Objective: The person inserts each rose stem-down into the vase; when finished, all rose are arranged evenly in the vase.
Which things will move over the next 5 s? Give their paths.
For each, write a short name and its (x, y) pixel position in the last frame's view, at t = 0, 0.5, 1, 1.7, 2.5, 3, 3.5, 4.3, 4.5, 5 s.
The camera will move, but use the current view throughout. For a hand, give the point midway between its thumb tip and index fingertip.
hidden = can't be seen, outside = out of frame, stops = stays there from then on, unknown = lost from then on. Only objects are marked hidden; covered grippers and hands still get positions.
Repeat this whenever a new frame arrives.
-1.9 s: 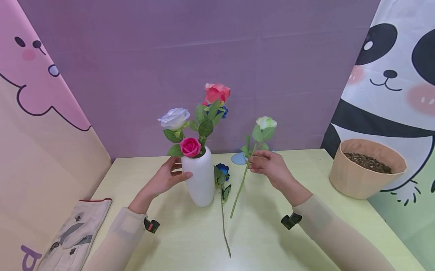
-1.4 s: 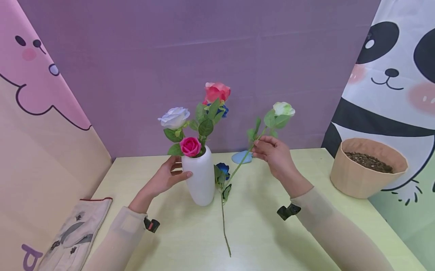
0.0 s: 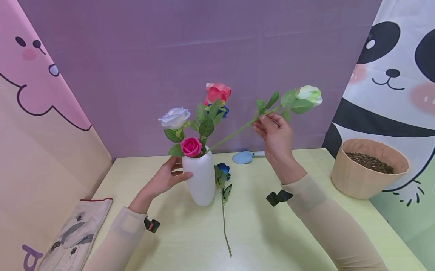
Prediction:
pale green rose: (306, 97) (295, 96) (266, 97) (251, 94) (233, 95) (229, 97) (233, 102) stops
right hand: (270, 117) (257, 121) (235, 130) (225, 133) (219, 136) (218, 139) (218, 142) (226, 164) (228, 172) (230, 187)

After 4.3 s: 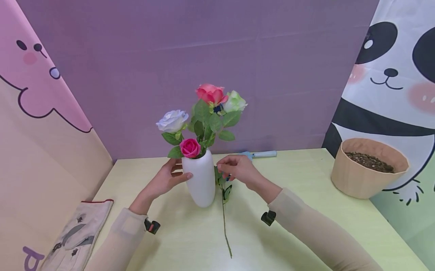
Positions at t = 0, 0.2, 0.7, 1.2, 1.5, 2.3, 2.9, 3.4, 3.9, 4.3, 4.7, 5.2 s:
blue rose: (222, 177) (222, 177) (222, 177) (222, 177) (222, 177) (222, 174) (221, 173) (224, 170) (225, 165) (228, 155) (238, 139) (255, 126)
right hand: (226, 165) (228, 172) (230, 187) (232, 198) (231, 202) (230, 205) (232, 205) (237, 199) (238, 191) (238, 183) (243, 170) (250, 158)

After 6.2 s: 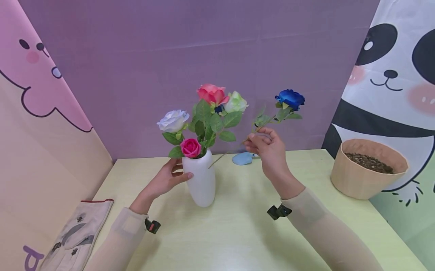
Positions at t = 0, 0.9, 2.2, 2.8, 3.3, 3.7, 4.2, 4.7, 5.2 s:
blue rose: (288, 102) (281, 96) (256, 104) (252, 101) (238, 104) (231, 104) (223, 107) (221, 108) (218, 112)
right hand: (261, 134) (250, 129) (228, 136) (229, 134) (224, 137) (223, 136) (218, 140) (219, 140) (218, 143)

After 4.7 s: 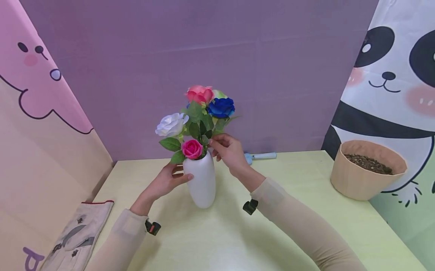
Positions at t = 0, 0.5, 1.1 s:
right hand: (219, 141) (218, 145) (227, 149)

